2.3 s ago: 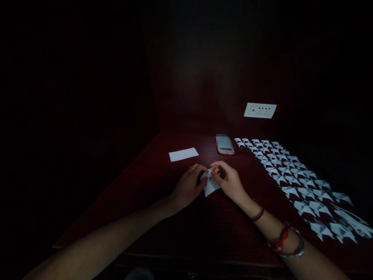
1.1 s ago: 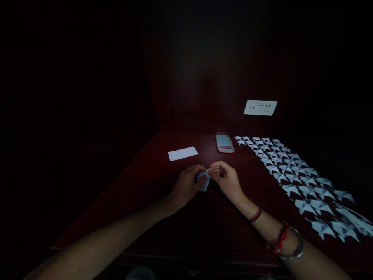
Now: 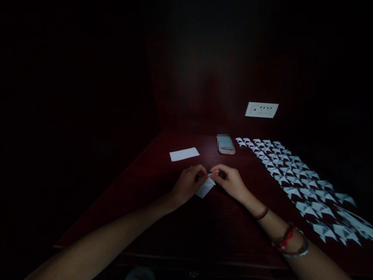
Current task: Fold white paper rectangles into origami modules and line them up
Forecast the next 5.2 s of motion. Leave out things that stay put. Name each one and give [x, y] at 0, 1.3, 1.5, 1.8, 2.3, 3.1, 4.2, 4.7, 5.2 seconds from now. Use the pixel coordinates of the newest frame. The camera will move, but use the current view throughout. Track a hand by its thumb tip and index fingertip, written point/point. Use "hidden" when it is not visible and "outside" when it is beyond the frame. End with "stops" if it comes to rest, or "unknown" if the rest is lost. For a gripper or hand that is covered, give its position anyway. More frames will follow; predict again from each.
left hand: [208, 176]/[208, 176] [207, 175]/[208, 176] [207, 174]/[207, 175] [206, 176]/[207, 178] [208, 178]/[208, 178] [205, 174]/[206, 176] [204, 180]/[201, 182] [202, 185]/[212, 183] [200, 186]/[212, 183]
right hand: [213, 176]/[210, 172] [210, 178]/[211, 180] [211, 177]/[210, 180] [213, 176]/[211, 178] [212, 178]/[213, 180] [213, 176]/[212, 178] [213, 181]/[211, 175] [215, 182]/[210, 183] [224, 185]/[217, 188]

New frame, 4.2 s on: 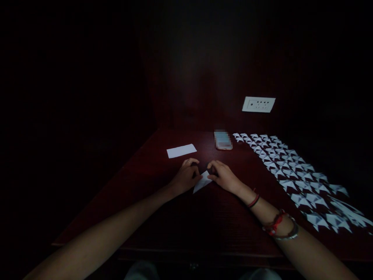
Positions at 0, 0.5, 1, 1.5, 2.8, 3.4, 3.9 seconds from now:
folded white paper piece: [203, 181] [203, 182] [204, 182] [206, 184] [207, 174] [205, 178] [208, 172]
left hand: [201, 176]/[198, 178] [198, 181]/[208, 179] [197, 182]/[209, 178] [197, 181]/[207, 178] [203, 182]/[206, 174] [200, 176]/[199, 176] [202, 174]/[199, 174]
right hand: [210, 177]/[208, 171] [211, 178]/[207, 179] [220, 180]/[214, 184] [219, 181]/[210, 182] [218, 177]/[217, 170] [215, 174]/[215, 164] [215, 168]/[213, 156]

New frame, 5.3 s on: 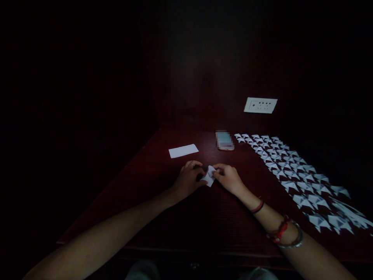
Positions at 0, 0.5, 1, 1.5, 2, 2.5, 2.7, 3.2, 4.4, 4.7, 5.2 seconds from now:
left hand: [207, 183]/[205, 176] [207, 183]/[208, 175] [212, 183]/[206, 173] [203, 174]/[205, 168] [205, 172]/[204, 168] [205, 172]/[205, 170] [205, 171]/[205, 170] [204, 174]/[206, 165] [206, 172]/[209, 164] [201, 173]/[206, 171] [203, 178]/[206, 174]

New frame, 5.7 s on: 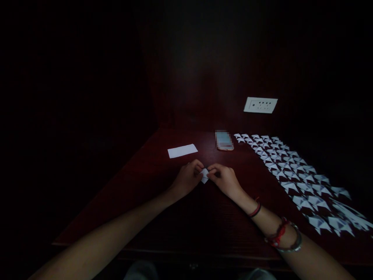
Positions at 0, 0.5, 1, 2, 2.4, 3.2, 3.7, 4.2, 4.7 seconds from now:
folded white paper piece: [205, 175] [206, 168] [205, 168] [205, 171] [207, 174] [208, 176] [207, 175] [211, 180] [210, 181]
left hand: [202, 174]/[204, 170] [202, 171]/[206, 169] [203, 170]/[207, 167] [205, 171]/[208, 170] [205, 171]/[208, 171] [206, 171]/[206, 169] [204, 170]/[204, 165] [206, 180]/[210, 179] [205, 185]/[213, 180]
right hand: [210, 174]/[207, 171] [211, 170]/[208, 169] [213, 169]/[208, 168] [211, 171]/[208, 172] [210, 170]/[207, 170] [212, 169]/[209, 172] [213, 173]/[210, 165] [215, 173]/[210, 174] [217, 182]/[209, 184]

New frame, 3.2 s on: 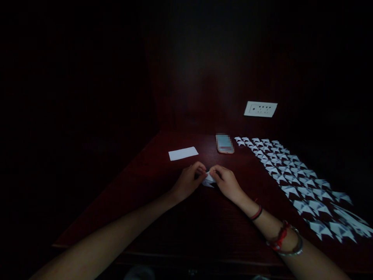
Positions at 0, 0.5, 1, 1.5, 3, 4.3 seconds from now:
left hand: [207, 174]/[207, 172] [205, 173]/[205, 168] [207, 183]/[210, 182] [205, 188]/[213, 184] [196, 185]/[211, 182] [193, 189]/[209, 188]
right hand: [213, 172]/[210, 175] [214, 176]/[211, 168] [215, 176]/[211, 177] [217, 185]/[210, 188] [224, 181]/[211, 179] [215, 188]/[213, 187]

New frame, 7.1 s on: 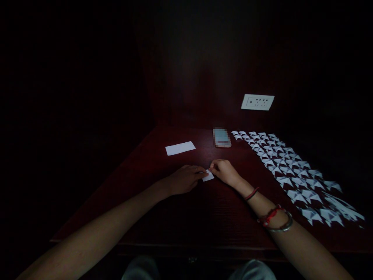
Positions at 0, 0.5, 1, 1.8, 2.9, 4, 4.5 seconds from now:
left hand: [196, 181]/[210, 176] [191, 177]/[207, 175] [189, 176]/[207, 175] [190, 174]/[206, 174] [193, 176]/[208, 174] [195, 181]/[207, 175] [196, 182]/[208, 177]
right hand: [212, 168]/[211, 170] [216, 176]/[204, 176] [218, 177]/[206, 179] [215, 176]/[203, 176] [210, 172]/[206, 169] [213, 177]/[209, 181] [214, 178]/[209, 181]

